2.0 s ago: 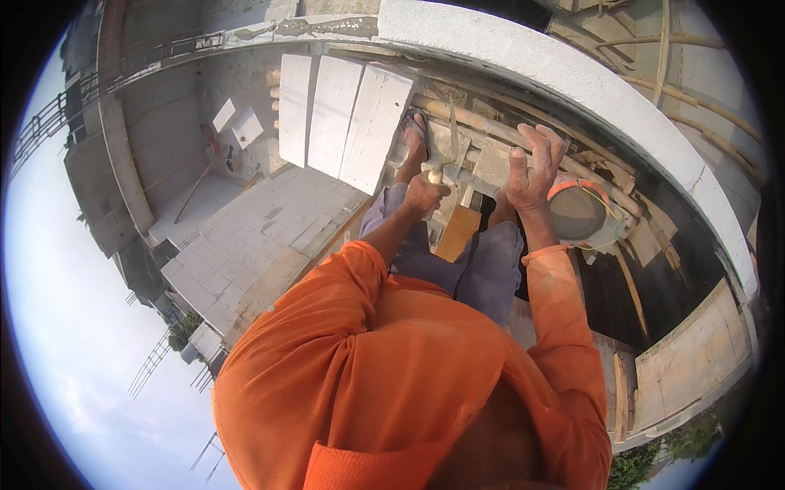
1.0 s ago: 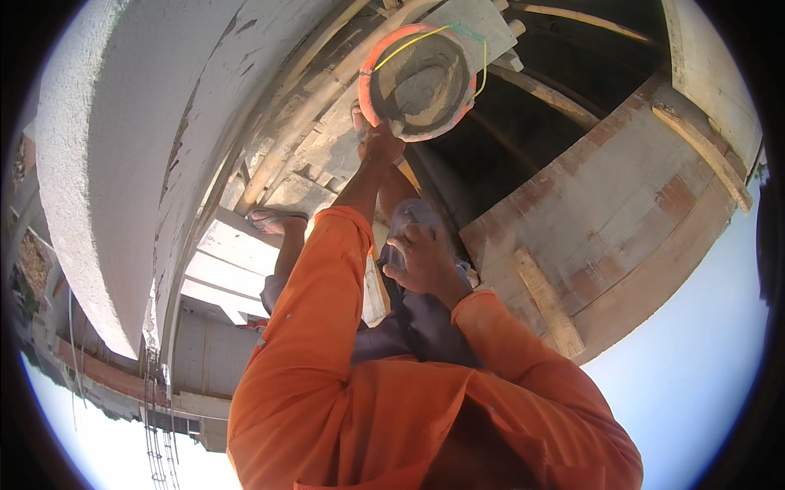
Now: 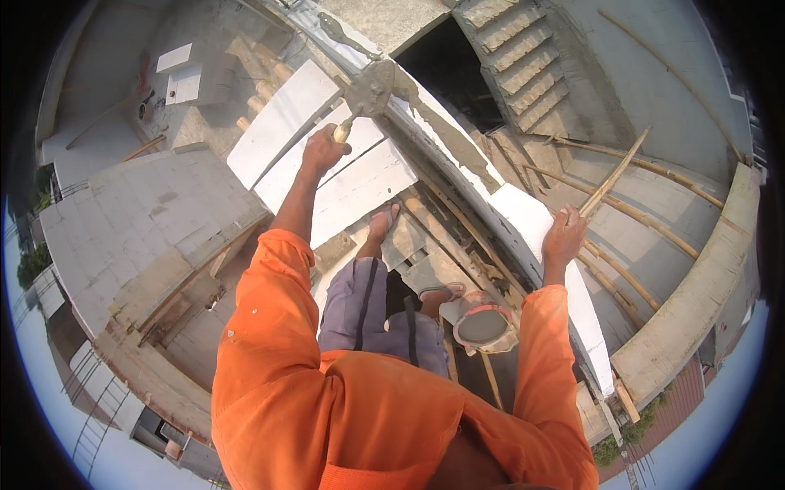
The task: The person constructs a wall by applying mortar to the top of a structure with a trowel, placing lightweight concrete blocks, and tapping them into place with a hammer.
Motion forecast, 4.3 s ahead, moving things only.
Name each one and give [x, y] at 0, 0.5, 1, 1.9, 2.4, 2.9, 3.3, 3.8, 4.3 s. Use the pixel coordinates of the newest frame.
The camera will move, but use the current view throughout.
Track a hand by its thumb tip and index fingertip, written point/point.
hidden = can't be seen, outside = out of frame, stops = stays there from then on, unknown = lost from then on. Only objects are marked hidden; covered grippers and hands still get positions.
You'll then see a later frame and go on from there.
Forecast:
steel trowel with wooden handle: [365, 96] [375, 80] [403, 96] [470, 190] [453, 223] [474, 314] [472, 313] [469, 314] [428, 195]
left hand: [351, 149]/[344, 139] [375, 73]/[378, 73] [415, 105]/[415, 107] [467, 227]/[467, 228] [432, 271]/[431, 269] [457, 311]/[463, 300] [459, 317]/[463, 305] [440, 317]/[444, 298] [403, 239]/[397, 223]
right hand: [562, 213]/[569, 208] [565, 219]/[565, 215] [560, 221]/[559, 216] [555, 215]/[558, 213] [545, 272]/[556, 261] [426, 354]/[432, 345] [432, 352]/[435, 344] [448, 356]/[456, 350] [565, 245]/[577, 234]

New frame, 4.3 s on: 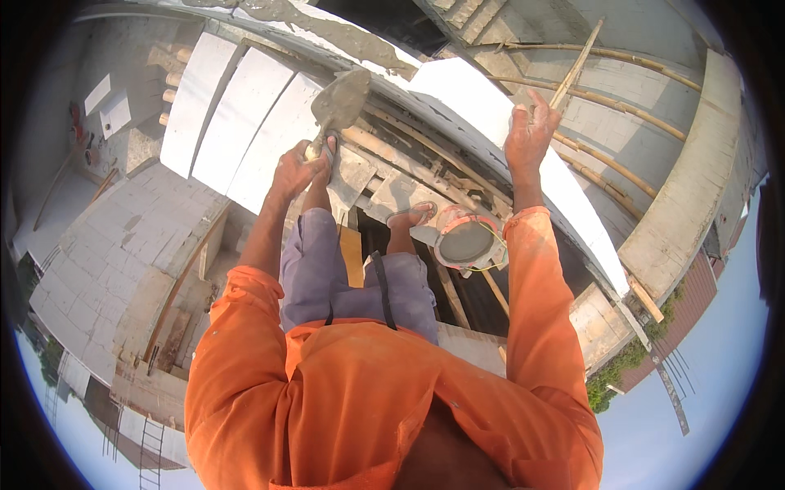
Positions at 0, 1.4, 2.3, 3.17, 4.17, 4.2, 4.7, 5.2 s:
steel trowel with wooden handle: [337, 108] [402, 178] [443, 244] hidden hidden hidden hidden hidden
left hand: [323, 164]/[316, 151] [393, 225]/[385, 204] [431, 253]/[433, 239] [253, 222]/[251, 228] [238, 209]/[242, 223] [238, 204]/[240, 219] [277, 193]/[254, 173] [268, 196]/[258, 172]
right hand: [514, 110]/[528, 95] [512, 104]/[525, 93] [415, 298]/[419, 290] [378, 176]/[378, 162] [323, 88]/[340, 91] [322, 88]/[339, 90] [297, 136]/[274, 127] [310, 142]/[290, 136]

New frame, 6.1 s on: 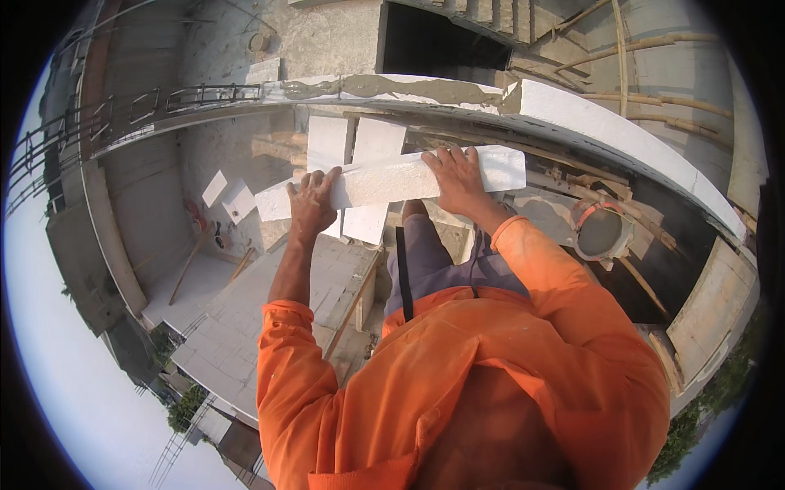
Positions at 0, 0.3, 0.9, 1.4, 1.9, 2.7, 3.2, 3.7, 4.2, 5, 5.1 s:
white lightweight concrete block: [388, 180] [384, 127] [389, 82] [391, 83] [400, 84] [413, 91] [423, 91] [407, 93] [402, 91] [385, 70] [401, 65]
left hand: [324, 202]/[336, 171] [285, 150]/[298, 111] [305, 98]/[327, 61] [311, 96]/[331, 63] [315, 88]/[337, 64] [318, 92]/[338, 68] [317, 95]/[337, 69] [316, 98]/[332, 70] [314, 98]/[331, 69] [322, 74]/[323, 41] [338, 82]/[337, 54]
right hand: [444, 190]/[426, 159] [410, 140]/[392, 106] [420, 93]/[415, 64] [429, 96]/[418, 64] [479, 109]/[466, 56] [493, 114]/[489, 72] [494, 81]/[508, 57] [457, 83]/[471, 81] [456, 80]/[471, 76] [554, 385]/[556, 367] [539, 416]/[551, 392]

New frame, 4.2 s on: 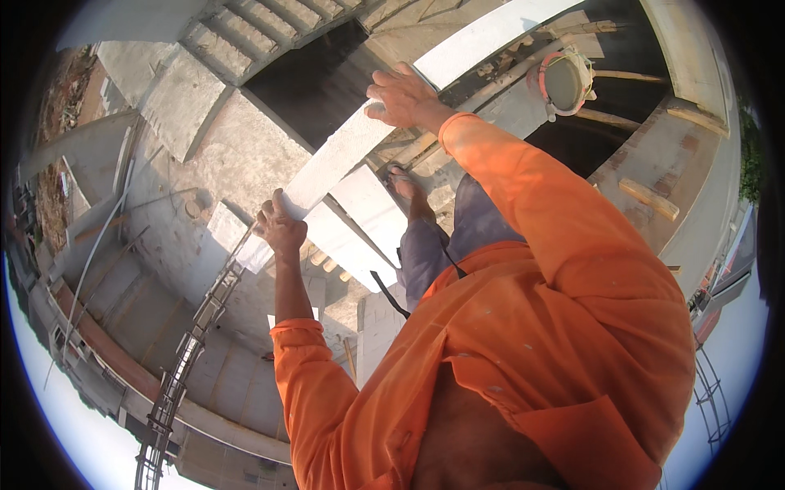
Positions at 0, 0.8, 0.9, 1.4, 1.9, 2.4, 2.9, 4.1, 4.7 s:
white lightweight concrete block: [341, 152] [310, 147] [316, 132] [307, 151] [307, 151] [307, 151] [300, 184] [317, 184] [304, 180]
claw hammer with wooden handle: [665, 269] [665, 269] [665, 269] [673, 265] [658, 157] [340, 284] [295, 319] [291, 255] [292, 274]
left hand: [292, 221]/[279, 191] [277, 200]/[251, 179] [295, 195]/[271, 178] [395, 170]/[374, 156] [592, 194]/[578, 171] [400, 270]/[388, 263] [332, 300]/[336, 299] [326, 254]/[340, 254] [325, 254]/[337, 250]
right hand: [370, 111]/[374, 94] [641, 232]/[631, 216] [651, 261]/[643, 236] [668, 251]/[669, 247] [598, 151]/[592, 136] [380, 189]/[337, 154] [325, 193]/[291, 170] [333, 198]/[302, 168] [328, 189]/[297, 169]

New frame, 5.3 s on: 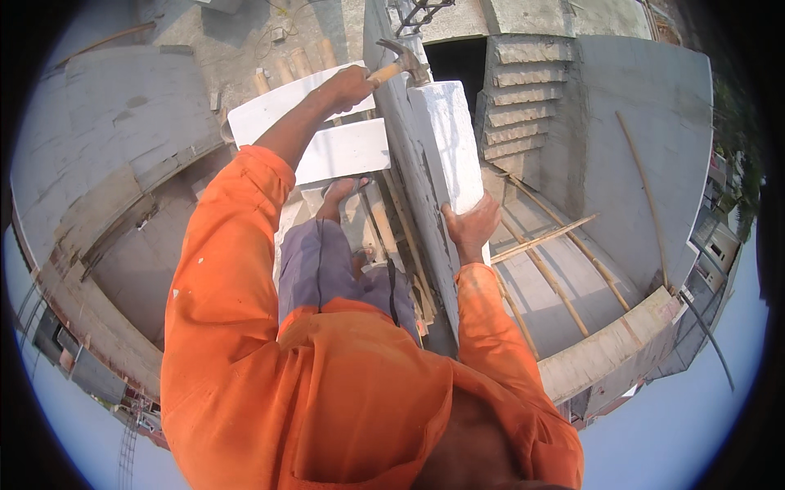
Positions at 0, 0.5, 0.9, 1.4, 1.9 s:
claw hammer with wooden handle: [385, 72] [388, 73] [342, 116] [389, 142] [340, 81]
left hand: [374, 73]/[363, 84] [382, 76]/[368, 83] [358, 115]/[358, 119] [403, 137]/[405, 141] [356, 95]/[346, 93]

